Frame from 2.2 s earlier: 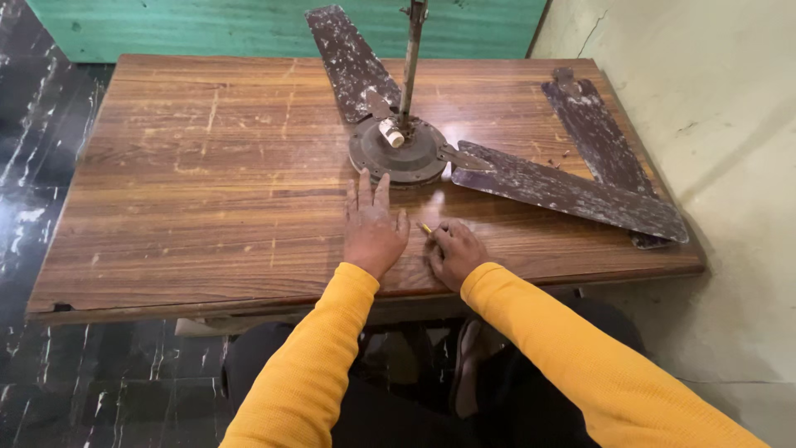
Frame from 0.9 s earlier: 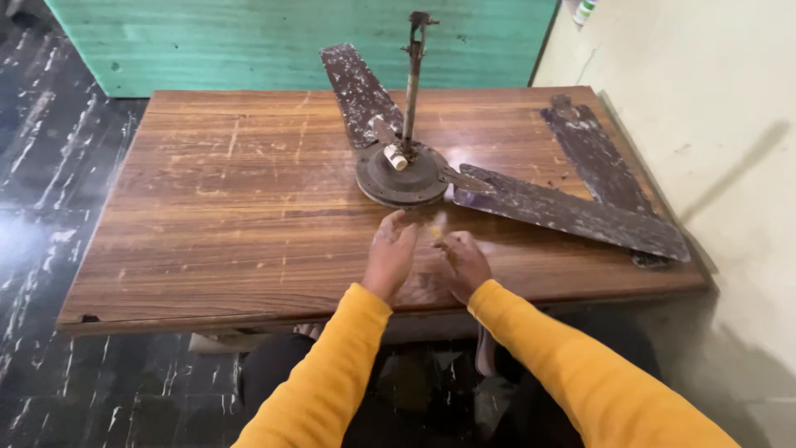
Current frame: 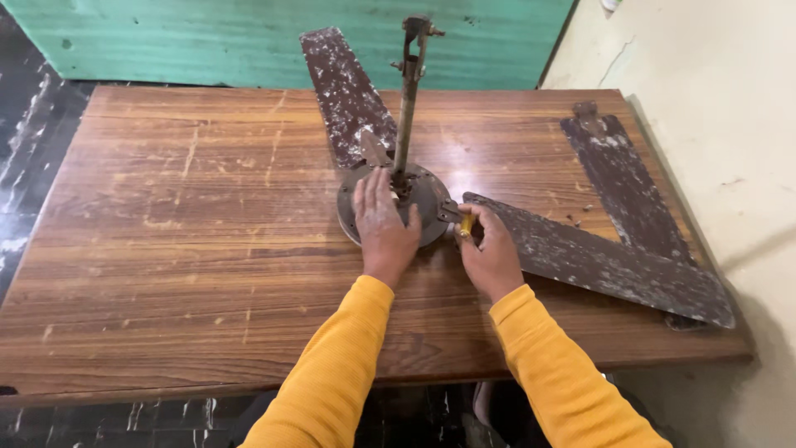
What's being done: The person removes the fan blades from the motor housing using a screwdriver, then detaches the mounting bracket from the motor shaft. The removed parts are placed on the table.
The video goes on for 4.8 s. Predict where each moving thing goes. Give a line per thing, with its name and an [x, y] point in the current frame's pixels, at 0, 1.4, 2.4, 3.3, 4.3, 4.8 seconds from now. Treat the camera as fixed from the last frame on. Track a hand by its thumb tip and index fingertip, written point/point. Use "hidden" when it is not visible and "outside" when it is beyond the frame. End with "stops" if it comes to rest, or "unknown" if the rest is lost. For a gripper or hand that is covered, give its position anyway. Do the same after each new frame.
small yellow screwdriver: [466, 224] [522, 201] [492, 181] [460, 192] [451, 196] [453, 193]
ceiling fan motor with downrod: [396, 204] [387, 189] stops
brown paint-flecked fan blade: [591, 263] [585, 256] [581, 306] stops
brown paint-flecked fan blade: [347, 97] [387, 80] [406, 65] stops
left hand: [413, 205]/[378, 166] [417, 215]/[370, 155] [412, 226]/[391, 159] [424, 229]/[386, 163] stops
right hand: [458, 226]/[461, 208] [513, 198]/[519, 191] [477, 179]/[473, 167] [450, 193]/[463, 166] [453, 188]/[452, 166] [454, 192]/[452, 167]

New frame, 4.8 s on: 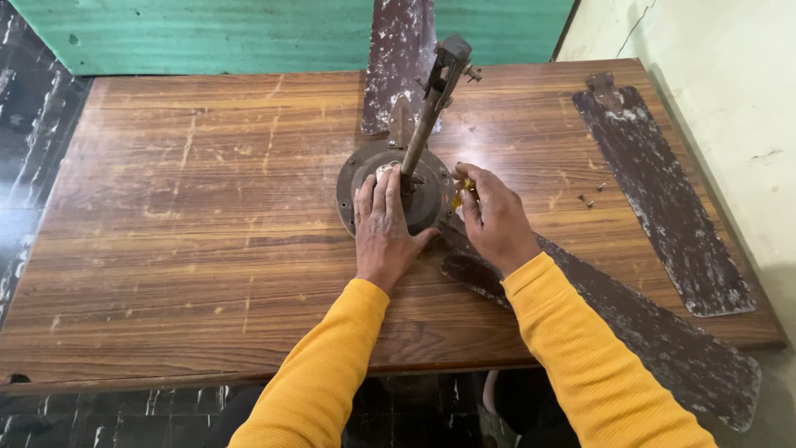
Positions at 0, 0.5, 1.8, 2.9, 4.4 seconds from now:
right hand: [462, 192]/[459, 166] [460, 200]/[454, 165] [460, 217]/[449, 201] [456, 217]/[446, 207] [466, 211]/[459, 201]

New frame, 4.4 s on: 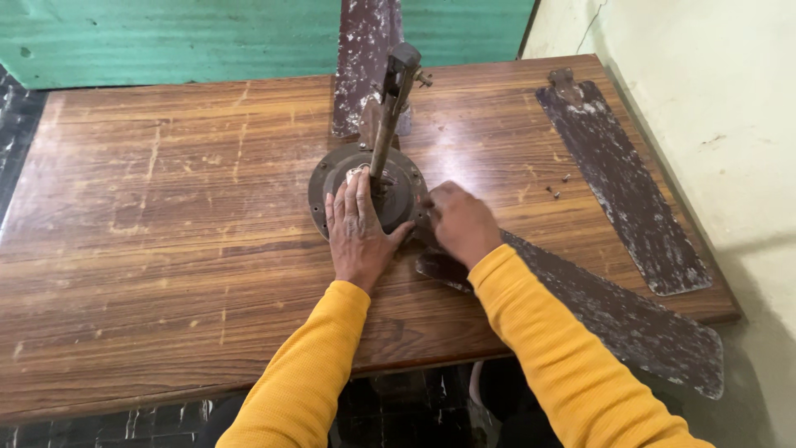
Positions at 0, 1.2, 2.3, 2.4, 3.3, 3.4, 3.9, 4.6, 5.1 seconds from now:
brown paint-flecked fan blade: [572, 299] [572, 299] [564, 288] [564, 289] [643, 190] [644, 191] [676, 244] stops
brown paint-flecked fan blade: [368, 56] [368, 56] [368, 56] [368, 56] [380, 51] [382, 51] [426, 54] [573, 185] [577, 195]
small metal screw: hidden [548, 203] [525, 196] stops
left hand: [412, 227]/[363, 169] [408, 227]/[359, 168] [409, 226]/[358, 167] [410, 227]/[359, 168] [401, 220]/[359, 171] [402, 222]/[356, 172] [386, 231]/[349, 172] [344, 238]/[356, 175] [340, 235]/[355, 175]
right hand: [435, 209]/[428, 200] [546, 208]/[553, 203] [472, 298]/[486, 221] [466, 311]/[476, 223] [585, 170]/[631, 130] [583, 172]/[627, 134] [497, 139]/[525, 75] [475, 241]/[427, 174] [469, 244]/[435, 170]

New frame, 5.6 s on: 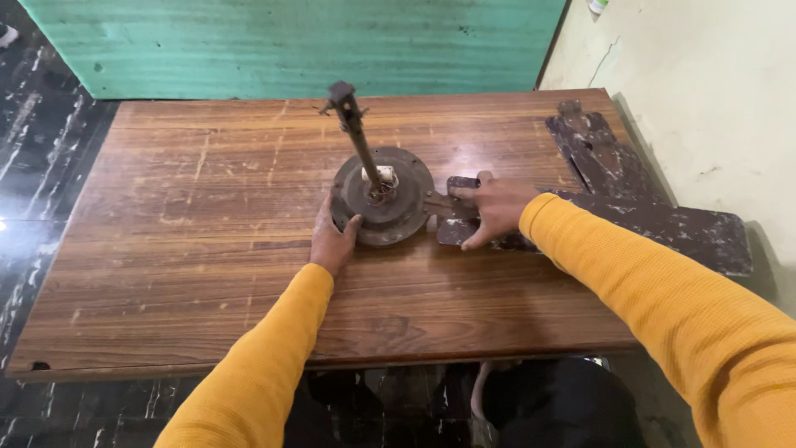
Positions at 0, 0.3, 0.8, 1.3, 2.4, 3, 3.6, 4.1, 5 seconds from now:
small yellow screwdriver: hidden hidden hidden hidden [429, 220] [384, 220] [376, 225] stops
ceiling fan motor with downrod: [382, 195] [383, 196] [384, 195] [382, 198] [340, 214] [334, 215] stops
brown paint-flecked fan blade: [591, 227] [595, 246] [585, 260] [571, 275] [519, 304] stops
left hand: [359, 219]/[330, 193] [371, 213]/[329, 196] [372, 211]/[357, 216] [368, 211]/[356, 216] [362, 251]/[347, 237] [376, 236]/[373, 217] stops
right hand: [469, 253]/[454, 189] [462, 260]/[451, 195] [461, 265]/[454, 199] [452, 277]/[453, 210] [416, 224]/[415, 208] [378, 225]/[382, 213] [375, 232]/[377, 211] [372, 233]/[372, 212] [366, 235]/[374, 219]

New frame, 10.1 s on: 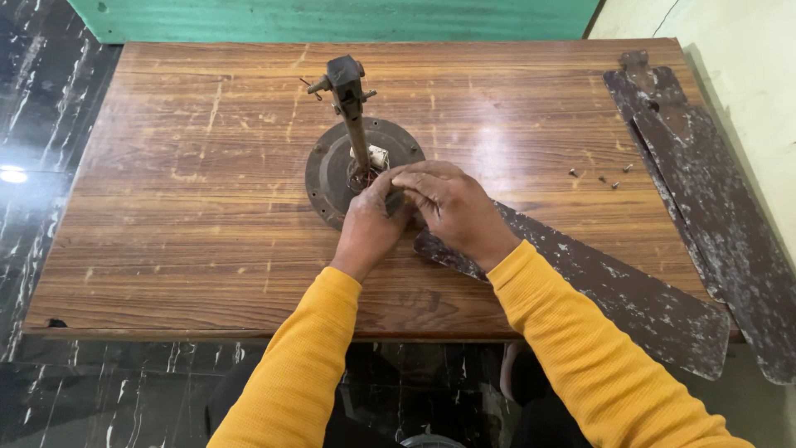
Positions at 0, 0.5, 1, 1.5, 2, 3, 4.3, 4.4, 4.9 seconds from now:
small yellow screwdriver: [404, 187] [408, 183] [409, 184] [406, 185] [418, 180] [423, 176] [422, 180] [422, 181] [423, 174]
left hand: [410, 201]/[405, 172] [410, 196]/[406, 176] [408, 193]/[406, 175] [412, 197]/[407, 182] [402, 200]/[403, 176] [406, 218]/[414, 199] stops
right hand: [405, 194]/[395, 178] [405, 188]/[398, 169] [408, 189]/[398, 168] [405, 189]/[395, 172] [410, 180]/[413, 160] [419, 175]/[419, 154] [413, 180]/[419, 157] [415, 179]/[418, 158] [424, 170]/[422, 154]

